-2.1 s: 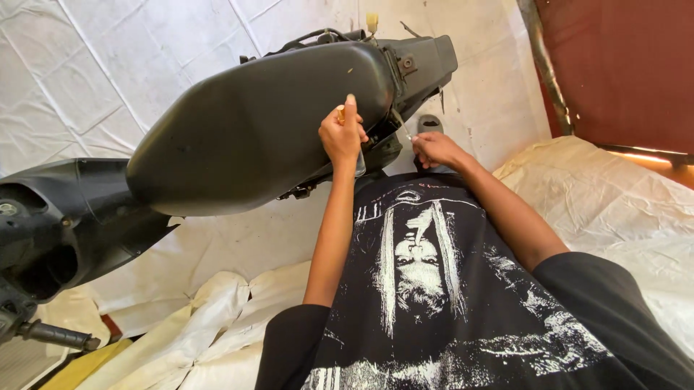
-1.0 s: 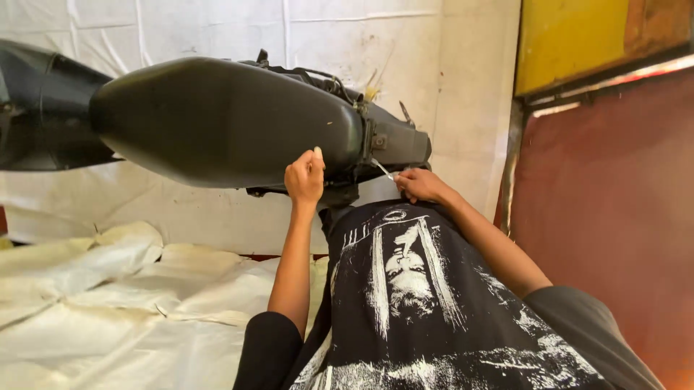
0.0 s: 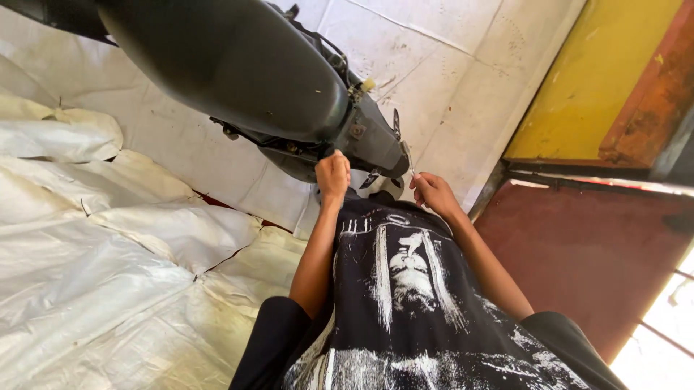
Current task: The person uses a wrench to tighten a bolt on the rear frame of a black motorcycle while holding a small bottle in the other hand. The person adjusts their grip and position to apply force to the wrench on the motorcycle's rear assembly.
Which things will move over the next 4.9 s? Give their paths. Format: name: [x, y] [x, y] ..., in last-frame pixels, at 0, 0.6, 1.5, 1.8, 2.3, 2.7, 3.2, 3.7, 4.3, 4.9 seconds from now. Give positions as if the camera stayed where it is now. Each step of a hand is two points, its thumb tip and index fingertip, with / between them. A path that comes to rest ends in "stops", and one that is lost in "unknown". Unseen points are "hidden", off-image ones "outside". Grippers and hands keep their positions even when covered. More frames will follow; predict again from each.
small clear bottle with yellow cap: hidden hidden [334, 162] [318, 131] [306, 133] [310, 132] [319, 139] stops
slim silver wrench: [410, 163] [395, 154] [392, 165] [388, 154] [388, 152] [385, 158] [395, 146] [384, 159] [392, 151] [391, 150]
left hand: [339, 157]/[349, 176] [356, 166]/[356, 190] [348, 151]/[342, 170] [334, 122]/[332, 142] [320, 118]/[324, 132] [335, 132]/[334, 127] [341, 131]/[332, 114] [339, 134]/[327, 105] stops
right hand: [415, 179]/[409, 190] [403, 169]/[403, 179] [406, 170]/[409, 169] [403, 160]/[405, 162] [400, 160]/[404, 161] [398, 165]/[401, 166] [409, 159]/[413, 161] [399, 168]/[403, 168] [409, 157]/[409, 159] [407, 150]/[411, 154]

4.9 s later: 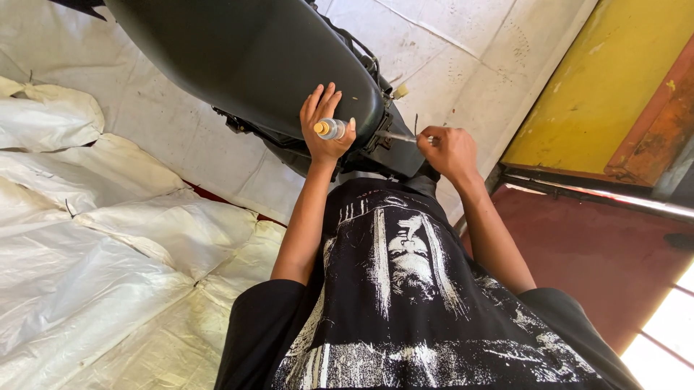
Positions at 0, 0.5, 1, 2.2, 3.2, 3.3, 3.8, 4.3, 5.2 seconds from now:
slim silver wrench: [403, 138] [399, 145] [411, 136] [405, 152] [401, 154] [402, 157] [400, 153] stops
right hand: [421, 138]/[424, 143] [412, 149]/[416, 153] [427, 139]/[430, 143] [415, 161]/[417, 166] [412, 163]/[415, 178] [414, 167]/[418, 180] [412, 165]/[418, 178] [413, 163]/[414, 156] [411, 167]/[400, 152]

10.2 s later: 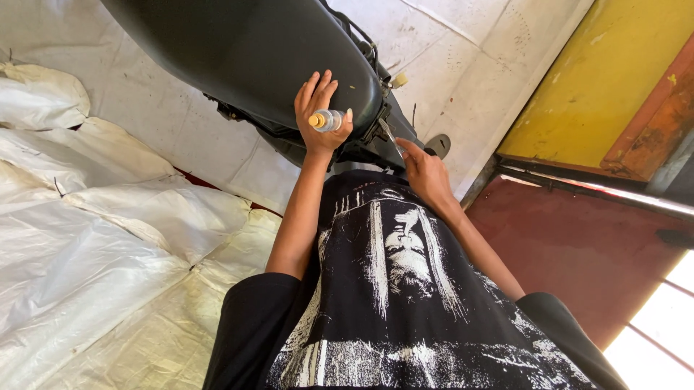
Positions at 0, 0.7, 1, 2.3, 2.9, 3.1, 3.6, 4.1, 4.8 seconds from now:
right hand: [401, 154]/[392, 140] [407, 157]/[397, 142] [405, 156]/[395, 141] [408, 153]/[401, 134] [406, 154]/[399, 137] [406, 153]/[402, 137] [407, 155]/[401, 139] [409, 157]/[402, 141] [416, 159]/[409, 144]

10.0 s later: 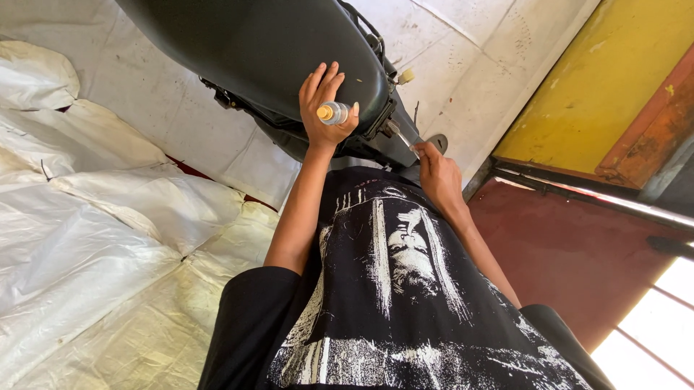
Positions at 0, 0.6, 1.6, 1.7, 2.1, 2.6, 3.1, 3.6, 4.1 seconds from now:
slim silver wrench: [406, 141] [407, 138] [404, 132] [409, 129] [398, 134] [393, 139] [387, 147] [387, 149] [395, 142]
right hand: [421, 153]/[416, 149] [422, 148]/[417, 144] [415, 142]/[412, 139] [420, 138]/[417, 135] [409, 142]/[407, 139] [409, 148]/[407, 142] [402, 157]/[397, 152] [401, 156]/[398, 152] [411, 151]/[406, 147]

